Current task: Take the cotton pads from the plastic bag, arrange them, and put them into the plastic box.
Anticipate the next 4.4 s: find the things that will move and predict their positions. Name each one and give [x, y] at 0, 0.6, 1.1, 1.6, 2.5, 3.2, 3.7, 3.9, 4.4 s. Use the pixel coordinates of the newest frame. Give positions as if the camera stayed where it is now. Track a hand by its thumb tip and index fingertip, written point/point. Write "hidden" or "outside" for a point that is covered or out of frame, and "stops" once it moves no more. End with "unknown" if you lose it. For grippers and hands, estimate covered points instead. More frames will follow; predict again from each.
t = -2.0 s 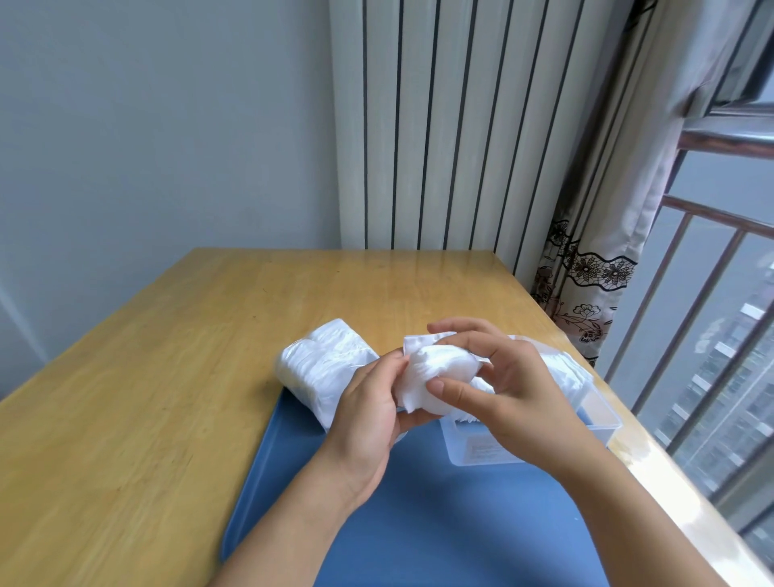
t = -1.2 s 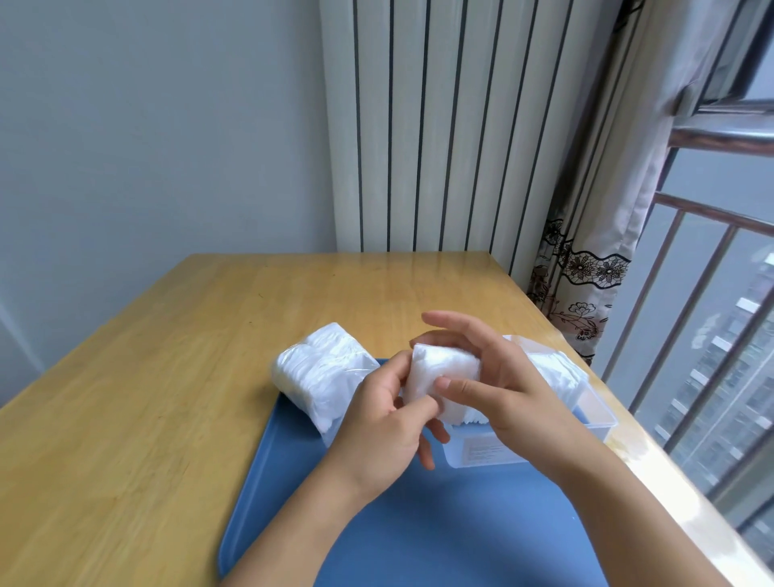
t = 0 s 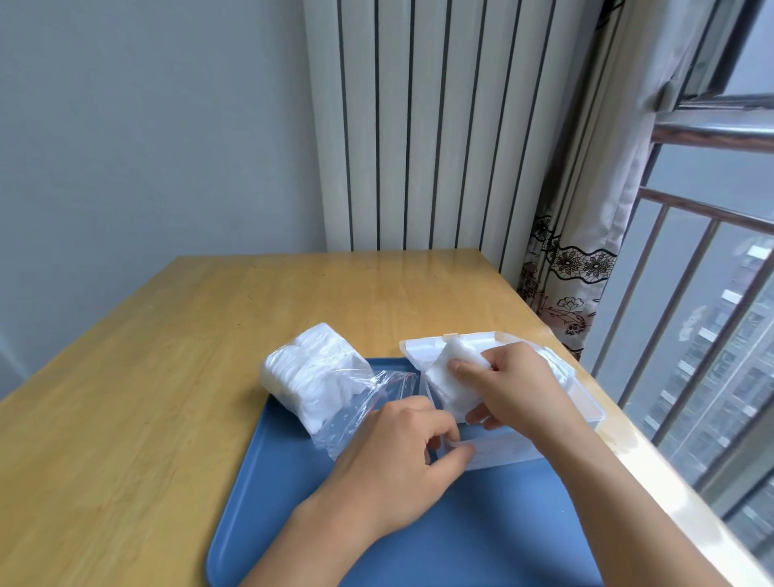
clear plastic bag of cotton pads: [329, 386] [329, 386] [329, 386] [329, 386] [329, 386] [338, 387] [339, 396] stops
stack of white cotton pads: [456, 375] [441, 386] hidden hidden hidden hidden hidden hidden hidden
left hand: [473, 446]/[452, 449] [481, 451]/[453, 458] [477, 428]/[460, 399] [477, 437]/[448, 422] [381, 348]/[380, 340] [325, 348]/[289, 332] [311, 352]/[315, 366] [317, 356]/[318, 372] [322, 345]/[323, 363]
right hand: [454, 365]/[474, 395] [449, 402]/[473, 395] [465, 404]/[460, 422] [455, 412]/[443, 430] [477, 357]/[462, 328] [450, 360]/[465, 387] [381, 431]/[376, 427] [373, 424]/[361, 394] [394, 421]/[363, 395]

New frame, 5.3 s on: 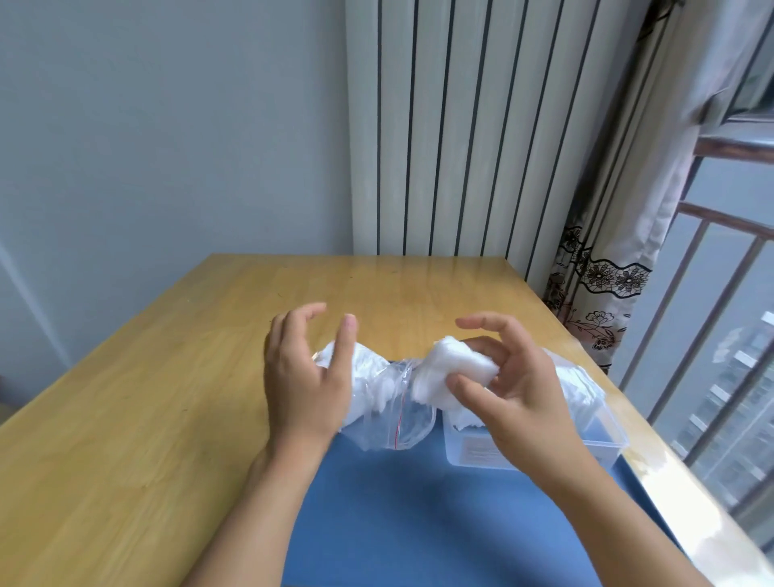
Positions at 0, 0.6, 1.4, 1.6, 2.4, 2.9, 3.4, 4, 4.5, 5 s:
clear plastic box with hinged lid: [535, 413] [535, 413] [535, 413] [531, 421] [549, 423] [552, 428] [557, 425] [555, 424] [504, 410] [517, 400]
stack of white cotton pads: [451, 374] [458, 371] [504, 338] [483, 355] [480, 398] [469, 395] [493, 405] hidden hidden hidden
left hand: [345, 319]/[327, 311] [453, 367]/[451, 344] [488, 411]/[458, 412] [491, 411]/[467, 421] [506, 437]/[467, 472] [486, 421]/[472, 449] [485, 413]/[488, 386] [472, 419]/[508, 393] [435, 400]/[454, 378] [330, 344]/[311, 351]
right hand: [452, 381]/[458, 331] [450, 364]/[452, 323] [507, 329]/[482, 338] [485, 341]/[465, 353] [483, 407]/[515, 400] [470, 401]/[508, 423] [479, 423]/[486, 420] [473, 413]/[503, 407] [472, 388]/[477, 344] [416, 419]/[415, 432]

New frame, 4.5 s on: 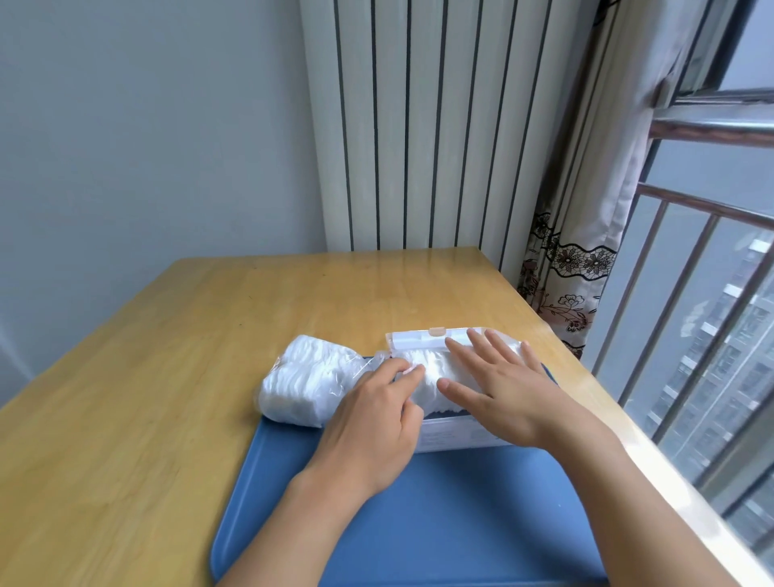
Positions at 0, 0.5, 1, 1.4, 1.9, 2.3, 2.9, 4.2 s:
clear plastic bag of cotton pads: [317, 382] [331, 386] [334, 406] [346, 409] [355, 412] [355, 411] [357, 409] [302, 385]
stack of white cotton pads: hidden hidden hidden hidden hidden hidden [391, 411] [400, 367]
left hand: [406, 392]/[424, 370] [299, 344]/[280, 352] [308, 354]/[305, 378] [329, 362]/[319, 382] [332, 361]/[329, 379] [333, 362]/[330, 379] [324, 358]/[323, 375] [395, 348]/[394, 314]
right hand: [442, 378]/[447, 334] [387, 413]/[387, 426] [383, 424]/[371, 408] [392, 429]/[369, 389] [407, 442]/[382, 407] [406, 456]/[379, 405] [426, 440]/[386, 415] [398, 415]/[400, 311]

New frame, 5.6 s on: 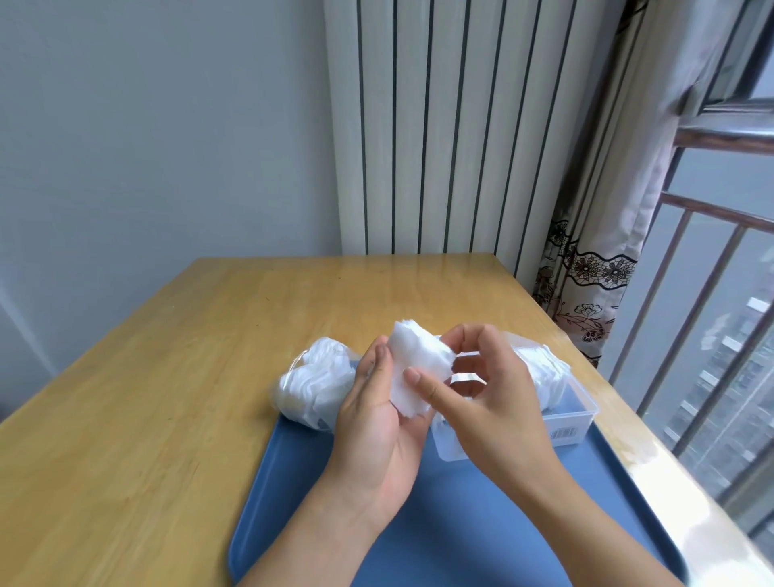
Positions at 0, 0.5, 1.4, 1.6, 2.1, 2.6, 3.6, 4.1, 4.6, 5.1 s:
stack of white cotton pads: [418, 364] [433, 361] [432, 366] [424, 367] [433, 364] [436, 369] [442, 372] [438, 373] [455, 396] [468, 386]
single white cotton pad: hidden hidden [445, 358] [441, 346] [591, 334] [442, 365] [449, 368] [445, 368] hidden hidden
left hand: [388, 340]/[427, 337] [418, 345]/[440, 335] [413, 358]/[442, 347] [407, 355]/[431, 346] [415, 357]/[428, 353] [417, 357]/[441, 346] [415, 360]/[445, 352] [452, 377]/[448, 354] [451, 411]/[463, 371] [489, 415]/[436, 352]
right hand: [405, 378]/[442, 356] [449, 347]/[455, 343] [462, 347]/[467, 349] [472, 337]/[478, 344] [575, 308]/[553, 286] [454, 355]/[464, 319] [460, 359]/[467, 313] [456, 363]/[466, 318] [445, 360]/[425, 344] [450, 409]/[449, 364]

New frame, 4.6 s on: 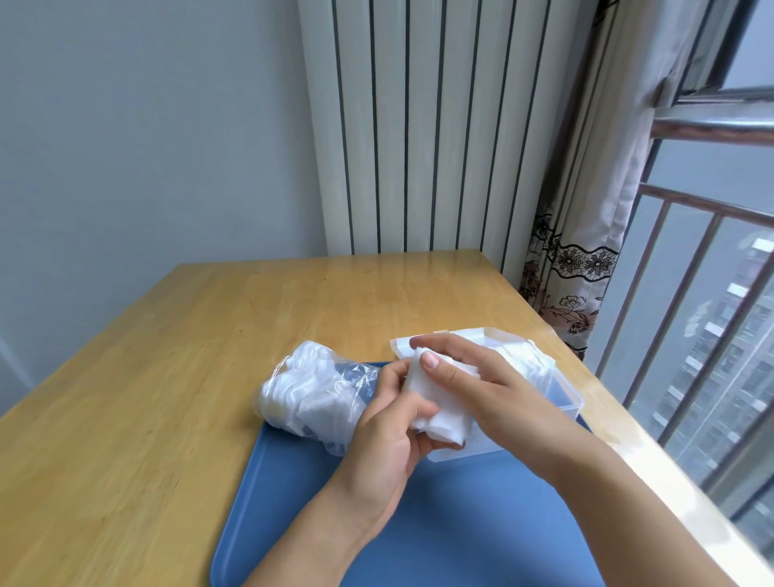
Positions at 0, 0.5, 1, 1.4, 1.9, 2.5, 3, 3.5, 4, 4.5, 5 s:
clear plastic bag of cotton pads: [319, 393] [319, 393] [319, 393] [319, 393] [319, 393] [319, 393] [333, 409] [348, 404] [312, 397] stops
clear plastic box with hinged lid: [502, 387] [502, 387] [493, 405] [492, 407] [477, 403] [469, 408] stops
stack of white cotton pads: [439, 397] [452, 386] [537, 369] [535, 393] [525, 383] hidden hidden hidden hidden hidden hidden
stack of white cotton pads: hidden hidden hidden hidden hidden hidden hidden [368, 423] [403, 365] [408, 374] [403, 387]
left hand: [435, 412]/[447, 370] [474, 415]/[419, 352] [487, 435]/[473, 389] [466, 428]/[451, 437] [469, 437]/[457, 449] [337, 330]/[334, 327] [309, 360]/[308, 383] [329, 364]/[326, 383] [303, 317]/[291, 305] [387, 337]/[391, 302] [378, 361]/[412, 331]
right hand: [427, 361]/[408, 345] [434, 411]/[432, 364] [503, 361]/[552, 383] [505, 402]/[555, 385] [512, 394]/[522, 350] [477, 369]/[449, 365] [390, 429]/[394, 426] [370, 430]/[379, 372] [401, 378]/[405, 348] [398, 382]/[394, 324] [379, 400]/[384, 370]

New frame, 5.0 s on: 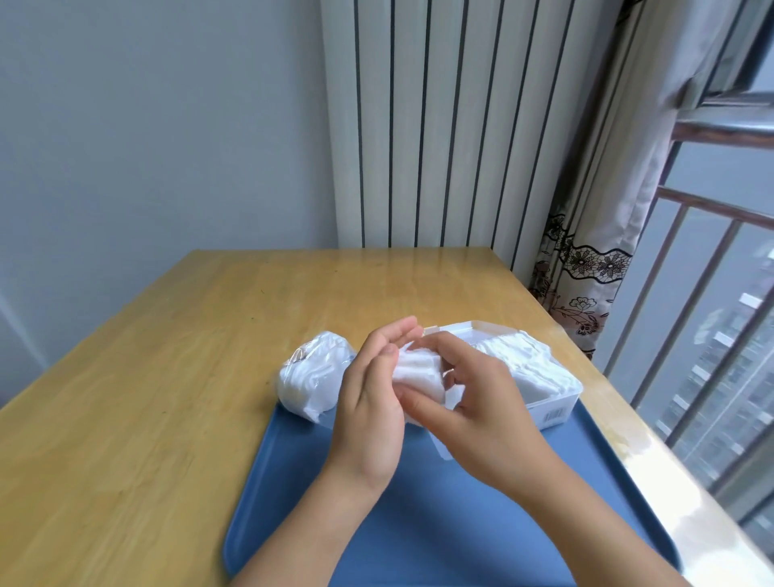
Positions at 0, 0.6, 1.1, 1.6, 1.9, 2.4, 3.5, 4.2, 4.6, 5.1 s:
clear plastic bag of cotton pads: [318, 376] [318, 376] [318, 376] [318, 376] [318, 376] [318, 376] [367, 414] [365, 416] [350, 394] [382, 395]
clear plastic box with hinged lid: [507, 386] [491, 396] [486, 397] [484, 398] [486, 394] [481, 392] [490, 386] stops
stack of white cotton pads: [418, 376] [532, 342] [503, 396] [511, 393] [510, 389] [510, 389] [510, 389] [510, 389] [510, 389] hidden
stack of white cotton pads: hidden hidden hidden hidden hidden hidden hidden hidden [391, 415] [440, 344]
left hand: [394, 351]/[429, 322] [477, 435]/[471, 425] [467, 429]/[460, 435] [470, 431]/[468, 437] [461, 420]/[458, 429] [470, 409]/[467, 406] [360, 363]/[364, 383] [351, 357]/[366, 371] [310, 347]/[328, 354] [356, 314]/[344, 285]
right hand: [393, 388]/[399, 360] [524, 327]/[532, 311] [500, 388]/[512, 391] [512, 402]/[525, 367] [512, 334]/[525, 355] [465, 370]/[492, 412] [391, 435]/[372, 416] [377, 432]/[378, 430] [389, 441]/[398, 415] [444, 354]/[426, 311]

